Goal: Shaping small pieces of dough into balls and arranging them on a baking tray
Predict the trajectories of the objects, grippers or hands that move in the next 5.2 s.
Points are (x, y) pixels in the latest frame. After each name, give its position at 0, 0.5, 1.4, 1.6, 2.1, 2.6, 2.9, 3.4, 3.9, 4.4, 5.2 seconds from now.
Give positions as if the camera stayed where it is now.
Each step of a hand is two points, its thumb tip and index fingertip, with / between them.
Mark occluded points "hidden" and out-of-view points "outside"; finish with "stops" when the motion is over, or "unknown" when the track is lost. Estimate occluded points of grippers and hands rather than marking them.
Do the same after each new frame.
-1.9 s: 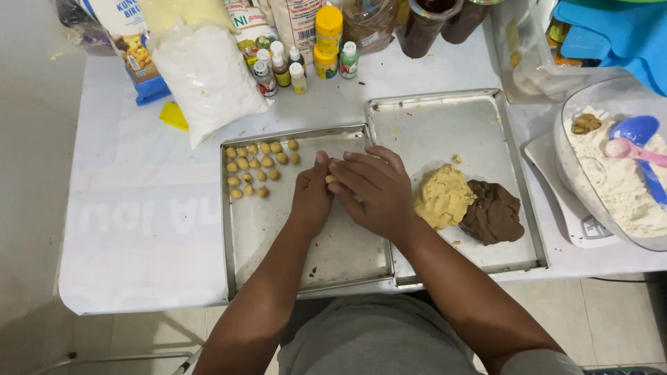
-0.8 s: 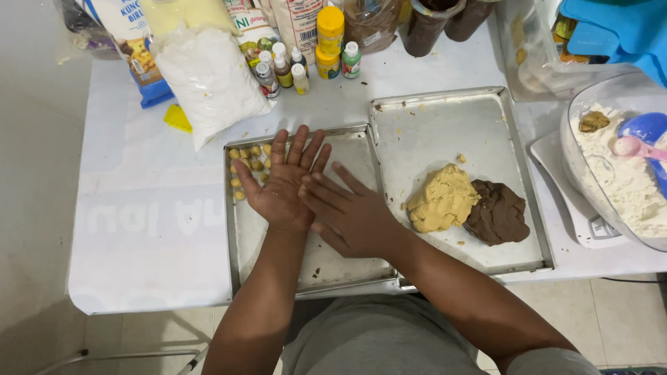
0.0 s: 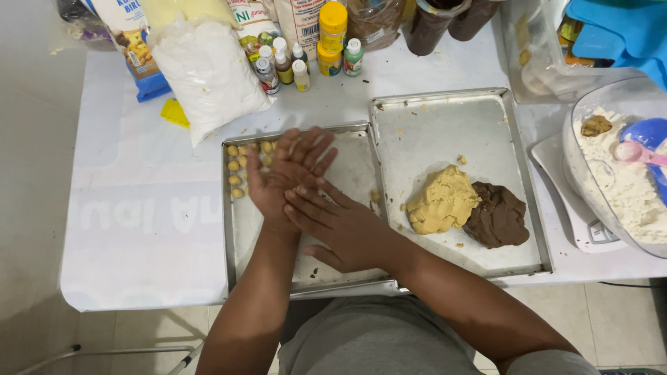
small yellow dough ball: hidden hidden hidden hidden hidden hidden hidden hidden hidden (299, 200) (266, 195)
left hand: (249, 152)/(294, 129) (248, 151)/(308, 127) (272, 151)/(331, 136) (265, 156)/(321, 136) (254, 162)/(306, 137) (254, 163)/(317, 138) (228, 168)/(278, 128) (226, 173)/(269, 133) (254, 140)/(266, 162) (288, 209)/(296, 189) (263, 204)/(264, 190)
right hand: (300, 250)/(281, 210) (313, 214)/(304, 178) (306, 228)/(295, 187) (316, 210)/(308, 178) (301, 234)/(290, 196) (302, 238)/(289, 199) (309, 225)/(299, 188) (302, 227)/(294, 182) (331, 219)/(313, 185) (337, 206)/(325, 187) (340, 203)/(329, 187)

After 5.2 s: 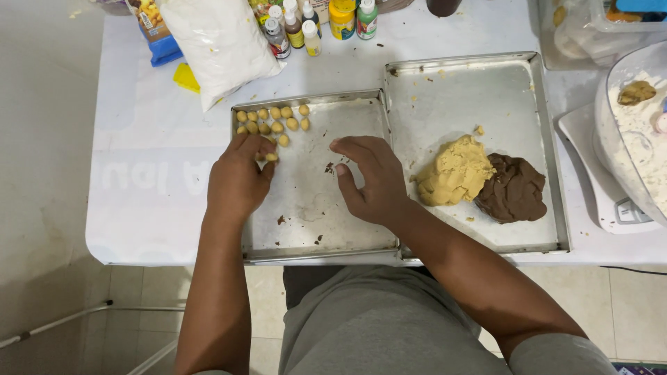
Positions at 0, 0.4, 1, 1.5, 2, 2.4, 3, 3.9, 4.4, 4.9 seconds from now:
small yellow dough ball: (271, 157) (282, 157) (284, 155) stops
left hand: (269, 166)/(270, 153) (279, 165)/(286, 155) (310, 158)/(306, 139) (394, 151)/(399, 134) (388, 152)/(393, 138) (388, 153)/(394, 139) (381, 129)/(389, 121) (265, 111)/(313, 76) (254, 114)/(304, 72) (260, 114)/(310, 82)
right hand: (343, 165)/(332, 148) (343, 165)/(335, 147) (356, 151)/(347, 130) (432, 152)/(443, 137) (459, 134)/(472, 134) (460, 134)/(478, 134) (421, 133)/(415, 123) (313, 210)/(298, 165) (313, 209)/(299, 164) (326, 167)/(327, 127)

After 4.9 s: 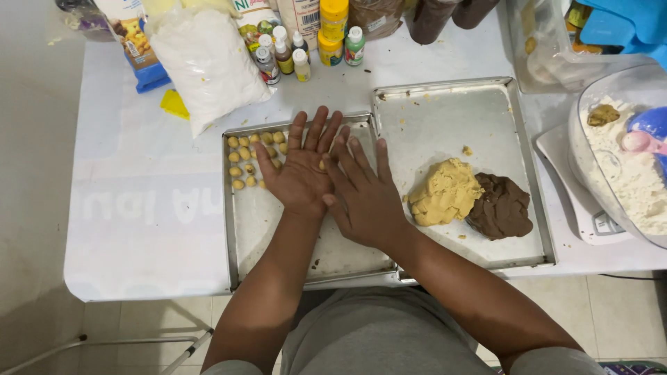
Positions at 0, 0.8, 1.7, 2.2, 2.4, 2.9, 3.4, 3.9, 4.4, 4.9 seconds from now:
small yellow dough ball: (322, 164) (342, 176) (287, 166) stops
left hand: (255, 144)/(304, 112) (333, 178)/(334, 167) (282, 173)/(285, 160) (286, 171)/(291, 158) (315, 163)/(314, 150) (351, 167)/(354, 152) (347, 165)/(352, 150) (348, 165)/(352, 151) (346, 165)/(350, 155) (343, 167)/(347, 156)
right hand: (323, 195)/(322, 156) (337, 181)/(348, 173) (329, 192)/(329, 168) (332, 190)/(330, 166) (355, 176)/(350, 151) (447, 173)/(445, 162) (455, 165)/(456, 157) (461, 172)/(455, 163) (468, 173)/(467, 165) (467, 183)/(465, 169)

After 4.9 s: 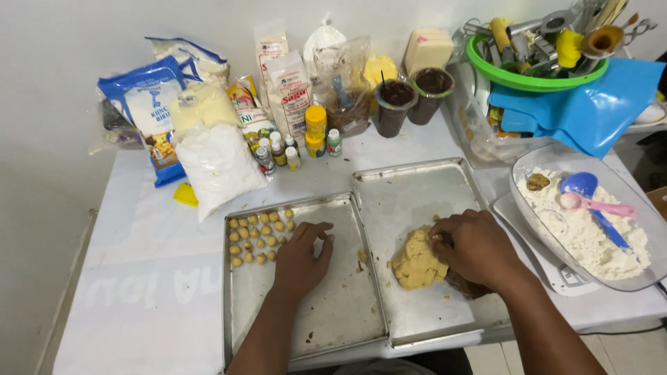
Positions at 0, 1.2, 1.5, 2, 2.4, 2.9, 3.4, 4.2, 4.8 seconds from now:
small yellow dough ball: hidden hidden hidden hidden hidden (308, 256) (278, 274) (279, 269) (280, 247)
left hand: (328, 238)/(331, 229) (266, 234)/(309, 224) (261, 237)/(312, 213) (246, 244)/(288, 211) (259, 239)/(298, 217) (288, 233)/(311, 228) (274, 277)/(285, 266) (278, 278)/(274, 268) (283, 257)/(273, 246)
right hand: (435, 245)/(432, 233) (311, 305)/(298, 271) (310, 293)/(299, 259) (308, 309)/(290, 275) (307, 320)/(287, 278) (316, 281)/(306, 242) (328, 264)/(313, 246) (324, 265)/(313, 250) (327, 264)/(314, 252)

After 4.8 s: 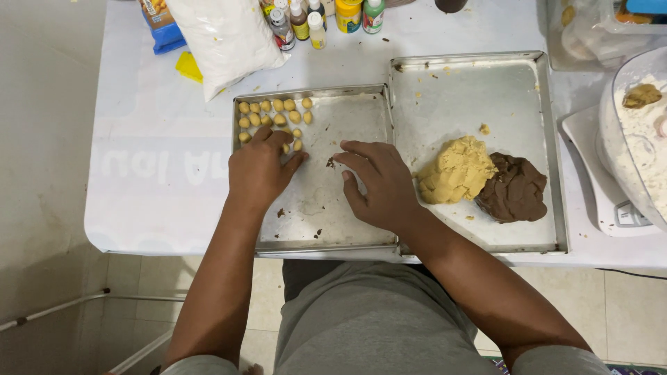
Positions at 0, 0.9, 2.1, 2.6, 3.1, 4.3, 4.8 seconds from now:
right hand: (348, 171)/(335, 156) (349, 172)/(335, 161) (345, 173)/(329, 164) (364, 164)/(354, 145) (461, 165)/(445, 151) (482, 162)/(477, 148) (472, 158)/(472, 143)

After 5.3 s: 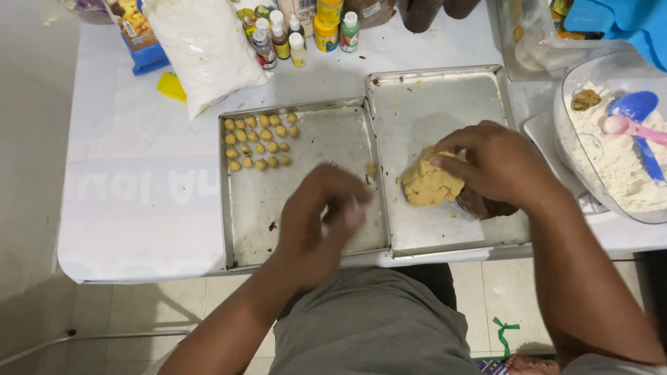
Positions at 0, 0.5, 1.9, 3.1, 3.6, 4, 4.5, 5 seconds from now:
small yellow dough ball: (436, 159) hidden hidden (329, 195) (291, 151) (293, 150) stops
left hand: (352, 207)/(359, 202) (271, 144)/(321, 129) (267, 151)/(311, 127) (329, 169)/(344, 189) (292, 163)/(295, 140) (320, 158)/(314, 139) (353, 170)/(356, 153) (351, 172)/(355, 155)
right hand: (439, 166)/(435, 152) (317, 188)/(312, 164) (306, 237)/(289, 211) (337, 190)/(326, 154) (342, 184)/(331, 158) (367, 165)/(362, 145) (430, 167)/(421, 162) (433, 179)/(430, 165)

